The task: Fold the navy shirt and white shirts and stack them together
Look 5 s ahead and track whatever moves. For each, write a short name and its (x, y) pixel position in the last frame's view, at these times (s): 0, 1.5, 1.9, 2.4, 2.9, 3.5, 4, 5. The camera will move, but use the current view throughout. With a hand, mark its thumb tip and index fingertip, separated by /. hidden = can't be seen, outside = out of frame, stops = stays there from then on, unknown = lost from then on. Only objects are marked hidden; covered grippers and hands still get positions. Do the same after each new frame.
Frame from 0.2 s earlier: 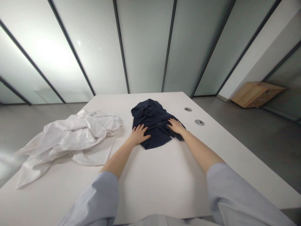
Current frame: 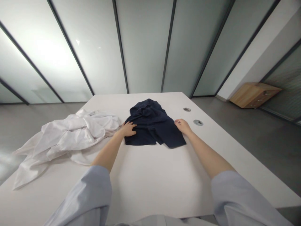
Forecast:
navy short-sleeved shirt: (152, 125) (153, 134) (152, 133) (154, 140) (152, 139) (153, 144) (153, 143) (154, 147)
left hand: (135, 132)/(137, 125) (142, 132)/(141, 127) (145, 132)/(138, 125) (148, 130)/(145, 124) (140, 128)/(136, 122) (146, 132)/(140, 125) (139, 126)/(134, 123) (146, 130)/(144, 124)
right hand: (174, 123)/(172, 122) (166, 128)/(166, 124) (164, 129)/(167, 123) (163, 125)/(161, 122) (170, 120)/(170, 118) (159, 132)/(161, 126) (165, 128)/(167, 122) (161, 129)/(161, 124)

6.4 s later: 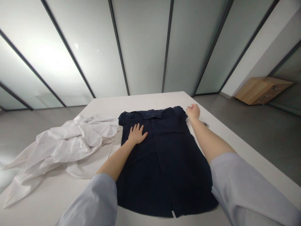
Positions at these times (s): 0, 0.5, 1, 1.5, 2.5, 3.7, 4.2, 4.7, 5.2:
left hand: (147, 133)/(143, 126) (148, 134)/(143, 127) (148, 133)/(143, 126) (149, 136)/(142, 128) (144, 127)/(139, 122) (143, 129)/(140, 125) stops
right hand: (188, 108)/(188, 106) (156, 108)/(154, 110) (159, 126)/(160, 120) (168, 136)/(171, 129) (167, 125)/(170, 120) (182, 116)/(186, 115) (188, 117)/(188, 116) (185, 110)/(185, 109) (167, 124)/(169, 119)

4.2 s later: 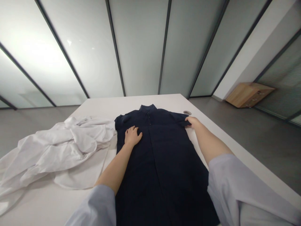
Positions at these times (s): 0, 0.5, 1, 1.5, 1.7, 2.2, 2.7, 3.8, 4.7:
left hand: (141, 133)/(138, 128) (141, 133)/(138, 128) (141, 133)/(138, 128) (141, 133)/(138, 128) (141, 134)/(139, 129) (140, 133)/(138, 128) (128, 126)/(125, 122) (131, 110)/(131, 109) (137, 127)/(131, 122)
right hand: (185, 120)/(184, 119) (183, 112)/(182, 111) (165, 126)/(167, 121) (165, 128)/(168, 122) (161, 131)/(162, 125) unknown

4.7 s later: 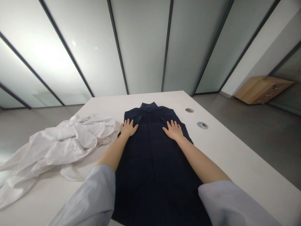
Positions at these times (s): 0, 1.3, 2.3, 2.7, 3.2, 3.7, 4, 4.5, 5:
navy short-sleeved shirt: (153, 156) (155, 164) (155, 161) (155, 163) (154, 164) (156, 164) (155, 160) (155, 152) (152, 144)
left hand: (137, 125)/(132, 120) (141, 128)/(135, 127) (133, 119)/(133, 117) (140, 121)/(135, 117) (141, 123)/(135, 118) (146, 126)/(138, 119) (144, 124)/(138, 117) (147, 132)/(139, 125) (145, 124)/(139, 118)
right hand: (163, 128)/(168, 122) (159, 127)/(162, 124) (164, 117)/(162, 115) (158, 120)/(163, 116) (161, 119)/(164, 115) (161, 124)/(163, 119) (156, 130)/(162, 123) (157, 121)/(161, 116) (158, 128)/(162, 123)

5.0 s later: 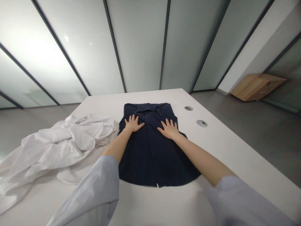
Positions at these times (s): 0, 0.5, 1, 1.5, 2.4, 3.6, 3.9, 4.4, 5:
navy short-sleeved shirt: (152, 143) (151, 138) (151, 137) (150, 135) (151, 136) (152, 136) (154, 149) (152, 122) (151, 127)
left hand: (144, 123)/(138, 116) (143, 121)/(137, 115) (139, 125)/(135, 120) (137, 143)/(131, 134) (126, 141)/(121, 135) (119, 139)/(120, 142) (106, 148)/(112, 150) (109, 105)/(119, 104) (131, 131)/(125, 125)
right hand: (157, 127)/(162, 121) (159, 119)/(163, 116) (161, 120)/(163, 114) (163, 140)/(165, 131) (175, 135)/(179, 129) (182, 138)/(180, 141) (202, 147)/(195, 146) (194, 97)/(182, 101) (173, 127)/(175, 122)

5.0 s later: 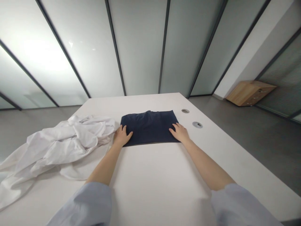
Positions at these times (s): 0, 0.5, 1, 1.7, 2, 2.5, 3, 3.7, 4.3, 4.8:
navy short-sleeved shirt: (150, 128) (150, 128) (152, 128) (151, 128) (151, 130) (152, 135) (150, 135) (150, 135) (148, 132) (152, 140)
left hand: (131, 131)/(125, 125) (128, 130)/(121, 130) (133, 133)/(130, 127) (139, 137)/(136, 129) (139, 135)/(135, 130) (149, 127)/(147, 120) (133, 125)/(128, 121) (143, 138)/(141, 129) (150, 139)/(142, 131) (133, 127)/(128, 127)
right hand: (170, 128)/(173, 124) (178, 127)/(179, 124) (183, 125)/(181, 122) (156, 137)/(157, 130) (156, 137)/(157, 132) (149, 124)/(149, 119) (164, 120)/(167, 117) (163, 121)/(162, 115) (158, 128)/(160, 125) (169, 125)/(168, 123)

